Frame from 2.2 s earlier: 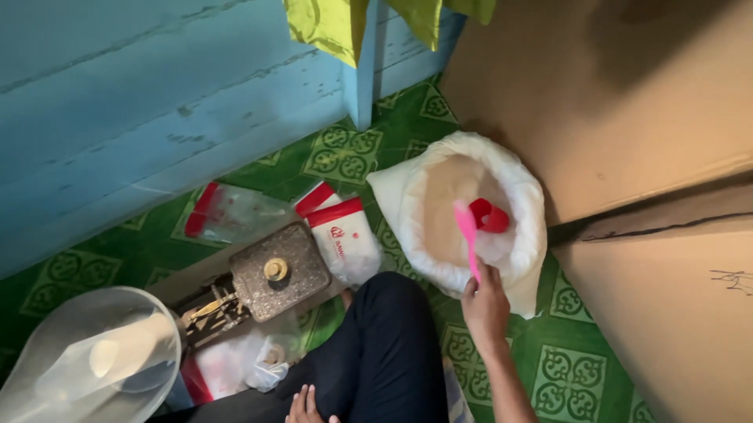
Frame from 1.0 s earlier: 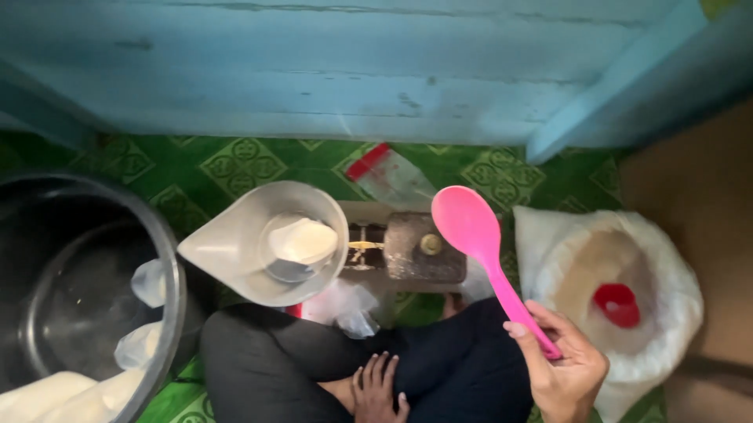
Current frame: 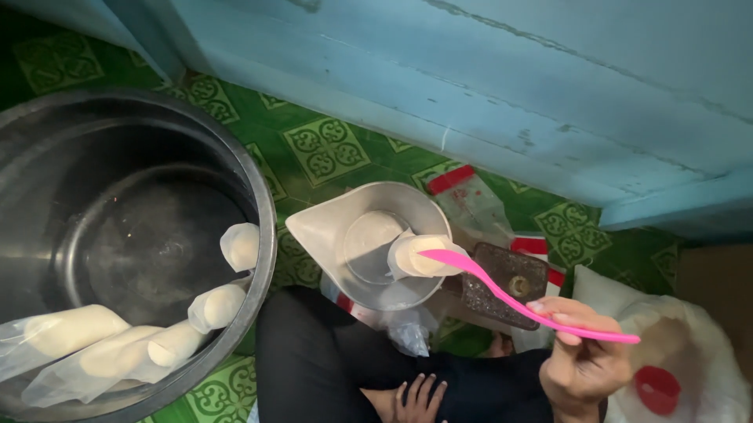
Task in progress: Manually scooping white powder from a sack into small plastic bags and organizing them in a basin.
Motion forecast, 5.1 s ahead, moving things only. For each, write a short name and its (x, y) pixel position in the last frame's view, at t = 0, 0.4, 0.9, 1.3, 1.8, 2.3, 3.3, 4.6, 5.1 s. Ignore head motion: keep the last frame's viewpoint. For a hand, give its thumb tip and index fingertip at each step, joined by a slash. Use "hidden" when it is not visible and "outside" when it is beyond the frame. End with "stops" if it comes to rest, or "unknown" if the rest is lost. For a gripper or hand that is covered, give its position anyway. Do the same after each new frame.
pink plastic spoon: (494, 287) (469, 275) (465, 283) (471, 271) (476, 266) (486, 271) (504, 269) (519, 263) (538, 267)
left hand: (450, 410)/(443, 380) (446, 403)/(444, 381) (440, 395)/(443, 383) (440, 398)/(443, 381) (440, 397)/(443, 384) (432, 393)/(434, 385) (430, 393)/(434, 385) (443, 415)/(438, 379) (445, 413)/(439, 376)
right hand: (560, 318)/(564, 319) (508, 309)/(510, 307) (504, 301)/(505, 292) (521, 277)/(516, 264) (539, 264)/(528, 251) (561, 277)/(552, 260) (586, 284)/(575, 271) (604, 281)/(590, 268) (628, 291)/(612, 278)

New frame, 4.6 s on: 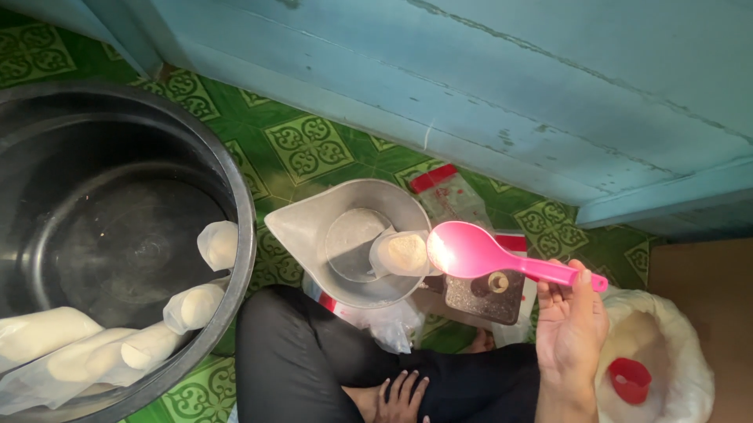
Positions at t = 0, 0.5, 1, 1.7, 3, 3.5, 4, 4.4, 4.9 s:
pink plastic spoon: (505, 261) (523, 265) (585, 289) (736, 376) outside (693, 327) (573, 270) (519, 274) (483, 278)
left hand: (430, 413)/(425, 377) (433, 410)/(427, 374) (440, 405)/(430, 368) (439, 399)/(426, 362) (465, 415)/(460, 371) (461, 415)/(454, 371) (450, 410)/(445, 372) stops
right hand: (587, 279)/(574, 265) (610, 288)/(595, 275) (672, 324)/(658, 309) outside outside outside (660, 313)/(657, 296) (577, 308)/(586, 305) (514, 316)/(519, 311)

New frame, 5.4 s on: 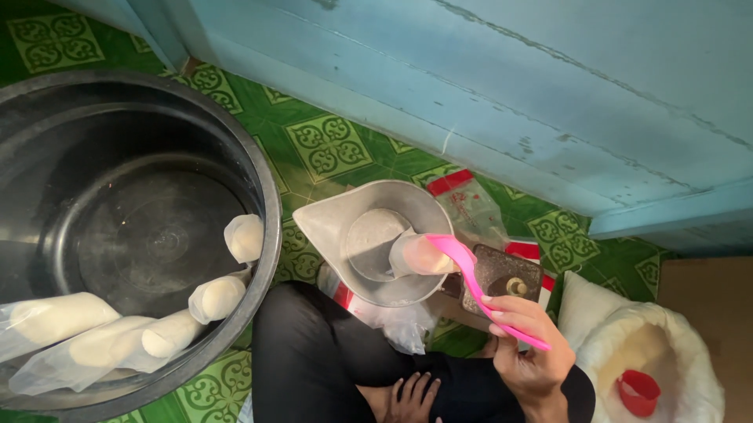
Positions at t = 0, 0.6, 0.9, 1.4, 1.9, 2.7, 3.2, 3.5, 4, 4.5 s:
pink plastic spoon: (473, 281) (472, 280) (478, 278) (485, 274) (488, 273) (518, 274) (521, 274) (522, 273) (526, 272) (529, 271)
right hand: (494, 320)/(495, 316) (499, 309)/(504, 303) (511, 303)/(515, 293) (530, 296)/(527, 285) (547, 292)/(545, 277) (596, 302)/(594, 287) (599, 304)/(597, 289) (600, 303)/(598, 286) (606, 302)/(603, 287) (613, 303)/(605, 288)

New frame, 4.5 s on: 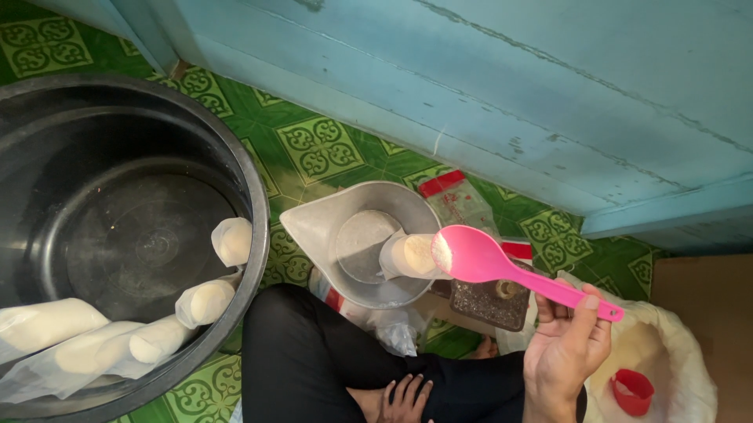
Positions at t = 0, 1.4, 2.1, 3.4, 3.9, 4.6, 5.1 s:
left hand: (437, 411)/(429, 379) (435, 412)/(430, 377) (435, 413)/(431, 377) (388, 335)/(376, 293) (386, 331)/(374, 290) (387, 334)/(370, 291) (366, 348)/(337, 302)
right hand: (594, 302)/(587, 287) (587, 294)/(581, 280) (593, 289)/(583, 276) (582, 291)/(572, 276) (586, 292)/(573, 277) (593, 293)/(581, 278) (599, 293)/(589, 280)

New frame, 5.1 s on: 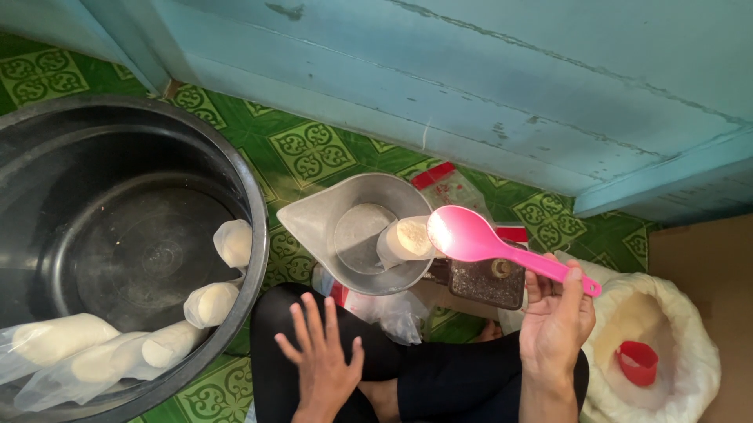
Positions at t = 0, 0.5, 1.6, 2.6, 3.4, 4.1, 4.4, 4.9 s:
left hand: (359, 345)/(326, 302) (326, 397)/(294, 364) (322, 397)/(295, 359) (321, 397)/(294, 360) (320, 394)/(293, 358) stops

